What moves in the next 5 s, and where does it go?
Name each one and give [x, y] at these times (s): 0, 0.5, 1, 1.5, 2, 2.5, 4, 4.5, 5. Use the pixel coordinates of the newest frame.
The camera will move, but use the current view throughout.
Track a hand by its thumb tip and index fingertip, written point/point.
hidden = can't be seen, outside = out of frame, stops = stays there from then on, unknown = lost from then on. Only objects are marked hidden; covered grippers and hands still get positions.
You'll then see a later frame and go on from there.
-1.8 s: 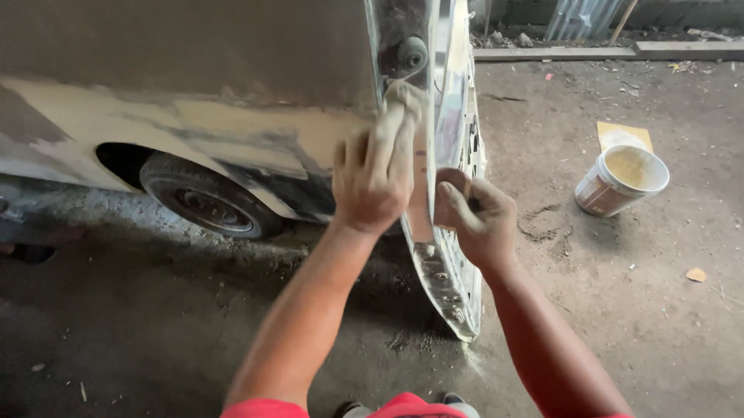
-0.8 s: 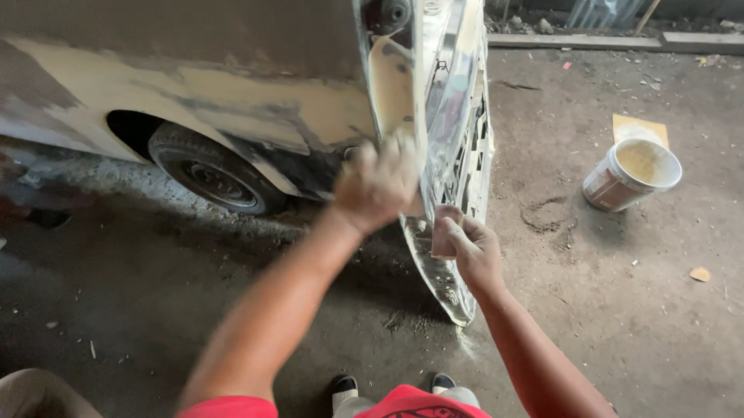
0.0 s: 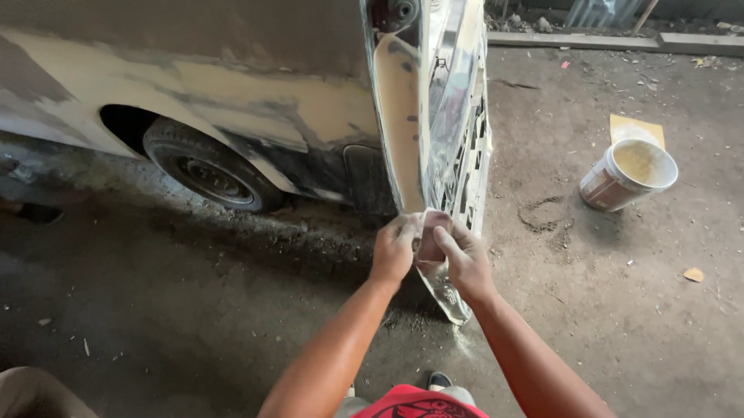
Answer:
folded reddish-brown sandpaper: [435, 235] [426, 236] [420, 217] hidden hidden hidden hidden hidden hidden
dusty beige rag: [410, 226] [427, 226] [441, 246] hidden hidden hidden hidden hidden hidden
left hand: [418, 224]/[422, 221] [433, 238]/[438, 232] [425, 217]/[421, 210] [411, 121]/[402, 125] [415, 128]/[400, 145] [420, 190]/[412, 187] [411, 163]/[403, 162] [415, 184]/[411, 172] [418, 179]/[410, 174]
right hand: [440, 233]/[427, 228] [435, 240]/[434, 244] [438, 218]/[437, 226] [434, 105]/[428, 98] [433, 99]/[411, 91] [432, 105]/[412, 95] [431, 102]/[413, 94] [431, 103]/[415, 93] [430, 111]/[414, 103]

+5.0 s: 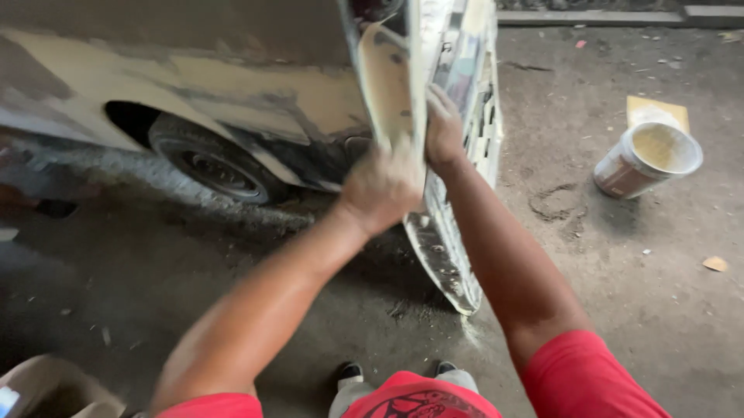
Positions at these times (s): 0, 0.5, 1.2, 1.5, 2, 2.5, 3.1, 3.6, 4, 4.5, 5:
folded reddish-brown sandpaper: hidden hidden hidden hidden [387, 229] [388, 238] [379, 241] [388, 234] [380, 223] [402, 207] [397, 164]
dusty beige rag: hidden hidden hidden [430, 160] [396, 112] [367, 67] outside outside [439, 155] [408, 234] [397, 237]
left hand: [412, 168]/[403, 162] [398, 123]/[387, 131] [357, 67]/[350, 85] [402, 215]/[396, 217] [377, 235]/[367, 240] [378, 249]/[369, 246] [372, 247]/[361, 249] [379, 243]/[371, 241] [372, 235]/[365, 236] [397, 212]/[392, 207] [393, 232]/[401, 218]
right hand: [426, 94]/[410, 86] [431, 125]/[416, 120] [436, 157]/[433, 160] [431, 147]/[434, 142] [364, 155]/[378, 118] [328, 146]/[358, 66] [359, 27]/outside [367, 64]/[392, 14] [441, 159]/[432, 149] [410, 205]/[411, 199] [403, 158]/[406, 154]

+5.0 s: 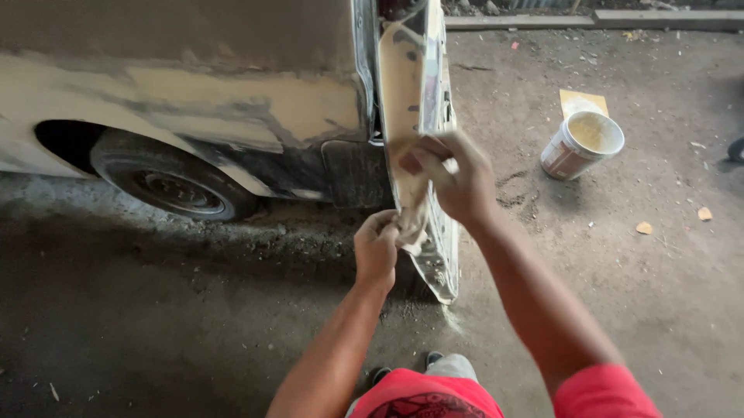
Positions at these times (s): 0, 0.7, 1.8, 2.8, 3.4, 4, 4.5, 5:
folded reddish-brown sandpaper: [416, 157] [412, 145] [412, 216] [410, 211] [410, 212] [414, 187] [413, 220] [410, 188]
dusty beige rag: [412, 229] [400, 219] [395, 224] [396, 225] [397, 228] stops
left hand: [398, 226]/[403, 212] [372, 247]/[379, 244] [384, 214]/[391, 211] [390, 221]/[394, 198] [395, 227]/[394, 204] stops
right hand: [423, 150]/[424, 147] [410, 143]/[420, 126] [417, 215]/[411, 210] [412, 210]/[424, 188] [411, 203]/[430, 184] [413, 193]/[448, 168] [411, 214]/[431, 179] [402, 190]/[443, 159]

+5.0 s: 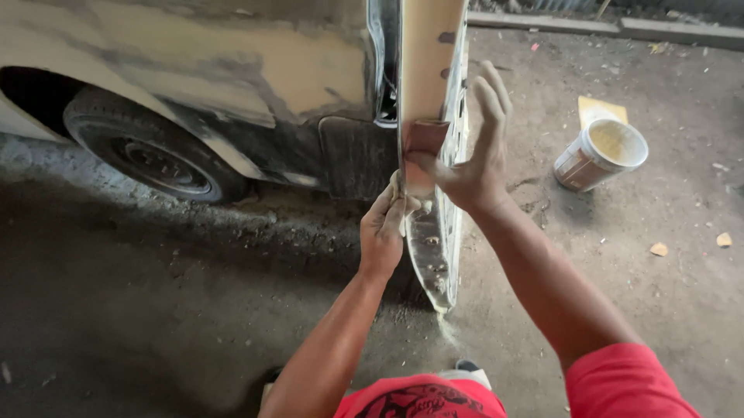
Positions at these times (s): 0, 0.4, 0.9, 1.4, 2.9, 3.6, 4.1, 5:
folded reddish-brown sandpaper: [424, 139] [432, 140] [423, 180] [429, 192] [443, 189] [445, 190] [439, 167] [435, 185]
right hand: [413, 148]/[478, 91] [421, 152]/[489, 88] [420, 188]/[460, 120] [427, 191]/[469, 134] [424, 195]/[458, 150] [424, 196]/[427, 182] [417, 180]/[459, 131] [415, 196]/[453, 147]

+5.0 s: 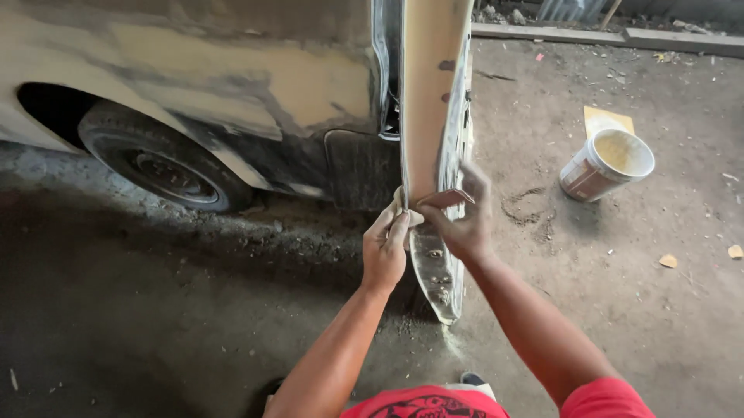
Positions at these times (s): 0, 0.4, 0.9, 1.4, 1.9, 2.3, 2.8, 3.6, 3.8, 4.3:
folded reddish-brown sandpaper: [443, 200] [445, 198] [447, 188] [459, 171] [464, 188] [458, 191] [442, 178] [440, 176] [439, 196] [444, 194]
left hand: [405, 218]/[411, 200] [406, 224]/[414, 218] [405, 223]/[413, 207] [405, 225]/[409, 204] [404, 224]/[406, 200] [404, 221]/[408, 203] [405, 224]/[411, 203] [404, 217]/[410, 199] [406, 216]/[412, 202] [409, 215]/[416, 202]
right hand: [423, 210]/[460, 164] [427, 201]/[466, 161] [422, 194]/[462, 152] [429, 182]/[460, 129] [439, 198]/[465, 161] [426, 195]/[452, 157] [414, 190]/[462, 133] [410, 187]/[465, 133] [416, 201]/[456, 160] [423, 199]/[472, 151]

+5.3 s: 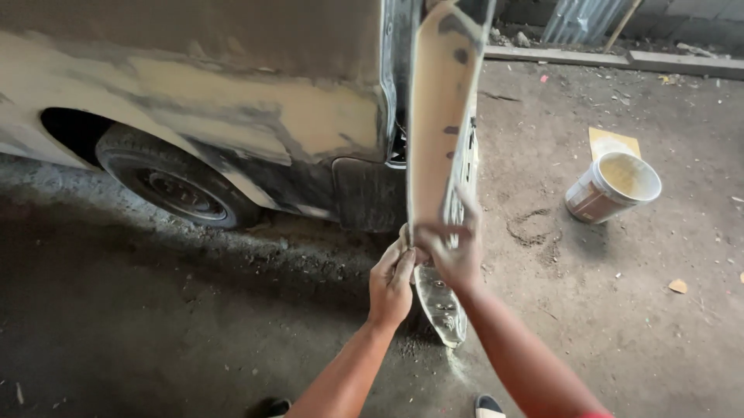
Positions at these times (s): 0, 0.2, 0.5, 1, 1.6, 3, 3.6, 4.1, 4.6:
folded reddish-brown sandpaper: [443, 231] [441, 204] [441, 225] [441, 216] [452, 180] [444, 216] [454, 237] [468, 251] [442, 288]
dusty beige rag: [410, 248] [411, 246] [409, 235] [407, 241] [413, 251] [409, 235] [403, 247] [417, 174] [425, 139]
left hand: [410, 250]/[418, 233] [409, 251]/[418, 234] [411, 244]/[421, 244] [410, 246]/[418, 232] [411, 252]/[418, 235] [412, 245]/[418, 226] [406, 246]/[404, 242] [440, 192]/[435, 186] [448, 148]/[441, 135]
right hand: [415, 233]/[456, 186] [411, 208]/[458, 157] [418, 228]/[433, 213] [421, 216]/[426, 213] [424, 189]/[453, 160] [421, 219]/[452, 183] [435, 234]/[440, 227] [451, 253]/[448, 240] [428, 301]/[423, 293]

